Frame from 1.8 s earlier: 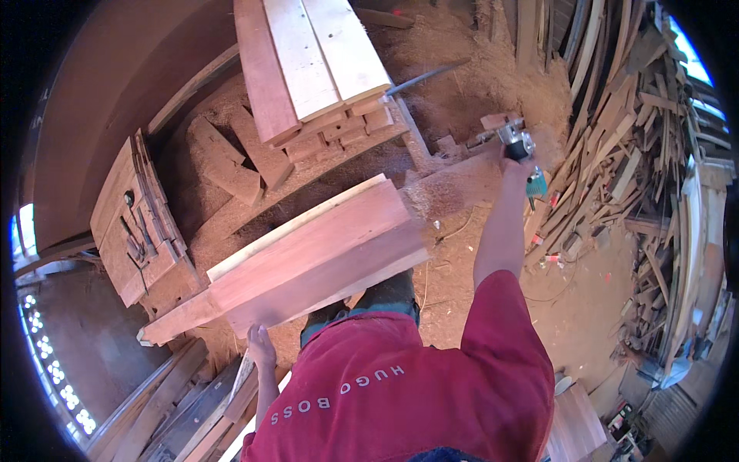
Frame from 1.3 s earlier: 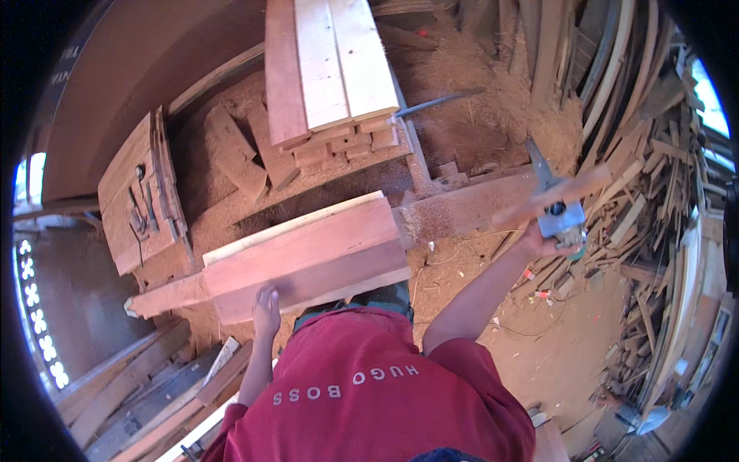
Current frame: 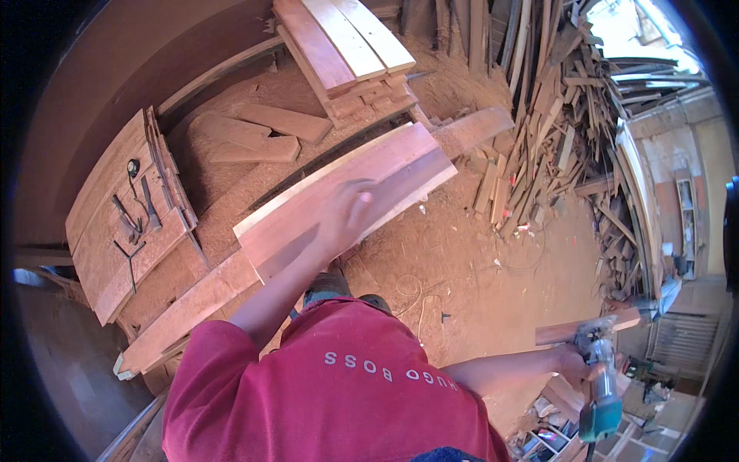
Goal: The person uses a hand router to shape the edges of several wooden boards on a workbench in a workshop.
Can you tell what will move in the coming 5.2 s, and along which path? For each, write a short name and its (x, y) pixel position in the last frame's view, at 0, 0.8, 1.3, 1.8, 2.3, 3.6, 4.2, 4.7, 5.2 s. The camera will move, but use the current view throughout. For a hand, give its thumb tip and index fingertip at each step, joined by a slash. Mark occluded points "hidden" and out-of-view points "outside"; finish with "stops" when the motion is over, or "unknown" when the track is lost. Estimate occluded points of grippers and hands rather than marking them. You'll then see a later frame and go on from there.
teal hand router with guide fence: (600, 387) (507, 363) (460, 363) (426, 368) (348, 349) (340, 274) (401, 234) (447, 196) (475, 169)
left hand: (370, 201)/(374, 189) (499, 392)/(533, 356) (453, 389)/(483, 358) (406, 404)/(434, 383) (324, 374)/(341, 349) (368, 180)/(365, 157) stops
right hand: (603, 364)/(615, 369) (485, 360)/(509, 362) (413, 346)/(443, 330) (394, 329)/(427, 320) (329, 319)/(358, 310) (330, 250)/(356, 256) (381, 215)/(409, 225) (426, 179)/(453, 196) (458, 157)/(486, 173)

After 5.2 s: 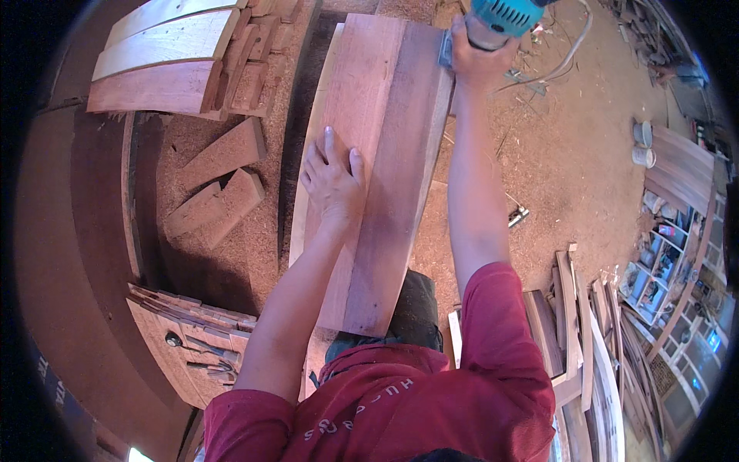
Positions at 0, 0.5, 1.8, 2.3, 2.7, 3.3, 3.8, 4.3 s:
teal hand router with guide fence: (491, 23) (463, 178) (455, 194) (404, 329) (440, 240) (397, 355) stops
left hand: (356, 152)/(326, 129) (357, 146)/(327, 125) (359, 142)/(328, 121) stops
right hand: (451, 21)/(509, 19) (414, 184)/(461, 162) (410, 203)/(441, 187) (392, 323)/(411, 301) (399, 244)/(426, 230) (374, 336)/(413, 333) (373, 338)/(409, 336) (378, 341)/(409, 331)

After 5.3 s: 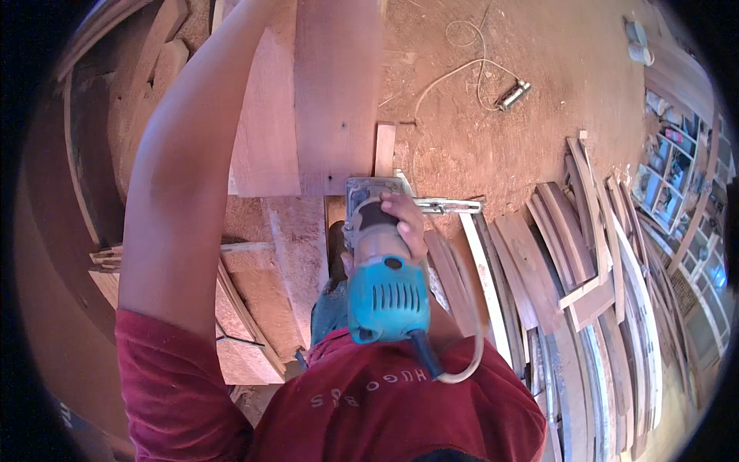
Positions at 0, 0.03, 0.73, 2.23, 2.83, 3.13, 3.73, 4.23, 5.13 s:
teal hand router with guide fence: (385, 266) (383, 260) (358, 14) (340, 94) outside outside hidden hidden hidden
right hand: (377, 242)/(398, 227) (378, 238)/(399, 222) (340, 27)/outside (345, 81)/(377, 53) outside unknown

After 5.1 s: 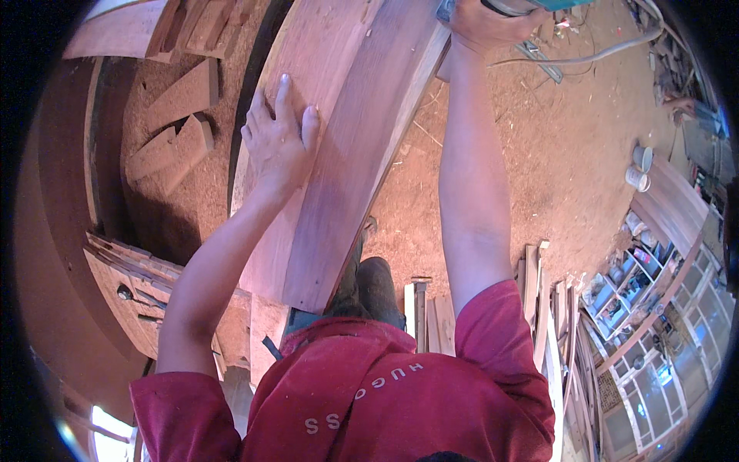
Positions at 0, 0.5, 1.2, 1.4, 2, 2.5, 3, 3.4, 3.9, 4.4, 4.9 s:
teal hand router with guide fence: (508, 7) outside outside (571, 125) (486, 311) (489, 320) (495, 342) (492, 336) (496, 332) (499, 342) (496, 360)
two-tone reddish wooden board: (327, 133) (327, 133) (327, 133) (327, 133) (313, 133) outside outside outside (223, 371) (288, 256) (289, 199)
left hand: (312, 110)/(284, 77) (307, 112)/(281, 77) (305, 110)/(277, 79) (331, 72)/(309, 40) outside unknown
right hand: outside outside outside (545, 101)/(558, 108) (493, 305)/(486, 298) (497, 319)/(492, 306) (502, 343)/(499, 330) (505, 340)/(503, 327) (508, 334)/(505, 320) (509, 342)/(508, 327) (506, 366)/(504, 347)

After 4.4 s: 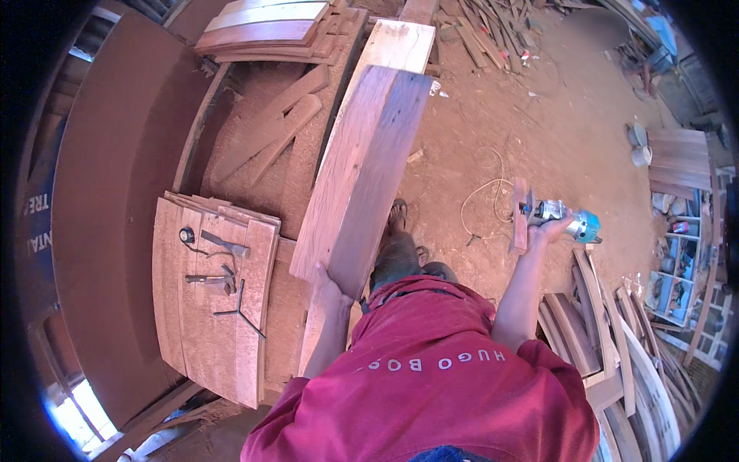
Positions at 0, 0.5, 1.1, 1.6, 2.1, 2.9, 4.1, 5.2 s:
teal hand router with guide fence: (563, 219) (563, 207) (426, 129) (418, 125) (405, 184) (424, 94) (439, 32) (441, 31)
two-tone reddish wooden board: (363, 179) (369, 115) (369, 143) stops
left hand: (315, 263)/(335, 260) (342, 204)/(344, 220) (368, 92)/(359, 82) (376, 89)/(365, 78) (377, 88)/(368, 78) (376, 89)/(365, 78) stops
right hand: (569, 206)/(562, 203) (572, 198)/(561, 191) (400, 134)/(433, 127) (386, 132)/(426, 125) (383, 178)/(408, 168) (397, 98)/(424, 87) (416, 35)/(448, 30) (412, 38)/(442, 29)

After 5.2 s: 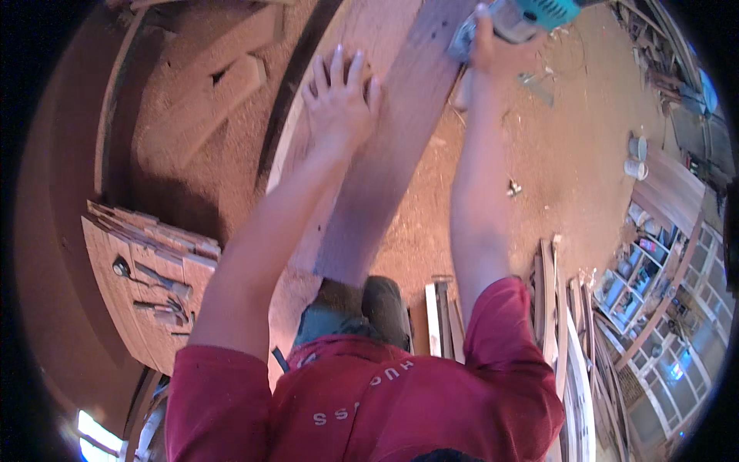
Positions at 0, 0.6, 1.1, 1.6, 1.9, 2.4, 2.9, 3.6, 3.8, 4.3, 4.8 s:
teal hand router with guide fence: (522, 16) (383, 311) (388, 298) (391, 299) (367, 330) (445, 196) (375, 316) (378, 305) (405, 264) (410, 220) (346, 316)
left hand: (367, 83)/(352, 55) (371, 73)/(357, 50) (375, 72)/(359, 49) (373, 69)/(356, 48) (377, 71)/(357, 48) (373, 71)/(354, 45) (376, 70)/(356, 51) (377, 70)/(359, 45) (379, 74)/(363, 47) (383, 75)/(368, 54) (372, 67)/(352, 38)
right hand: (467, 7)/(519, 9) (343, 290)/(386, 278) (375, 279)/(408, 251) (367, 244)/(416, 237) (346, 304)/(391, 300) (385, 189)/(437, 174) (373, 246)/(426, 230) (364, 300)/(396, 267) (379, 253)/(395, 223) (373, 228)/(414, 204) (341, 293)/(373, 294)

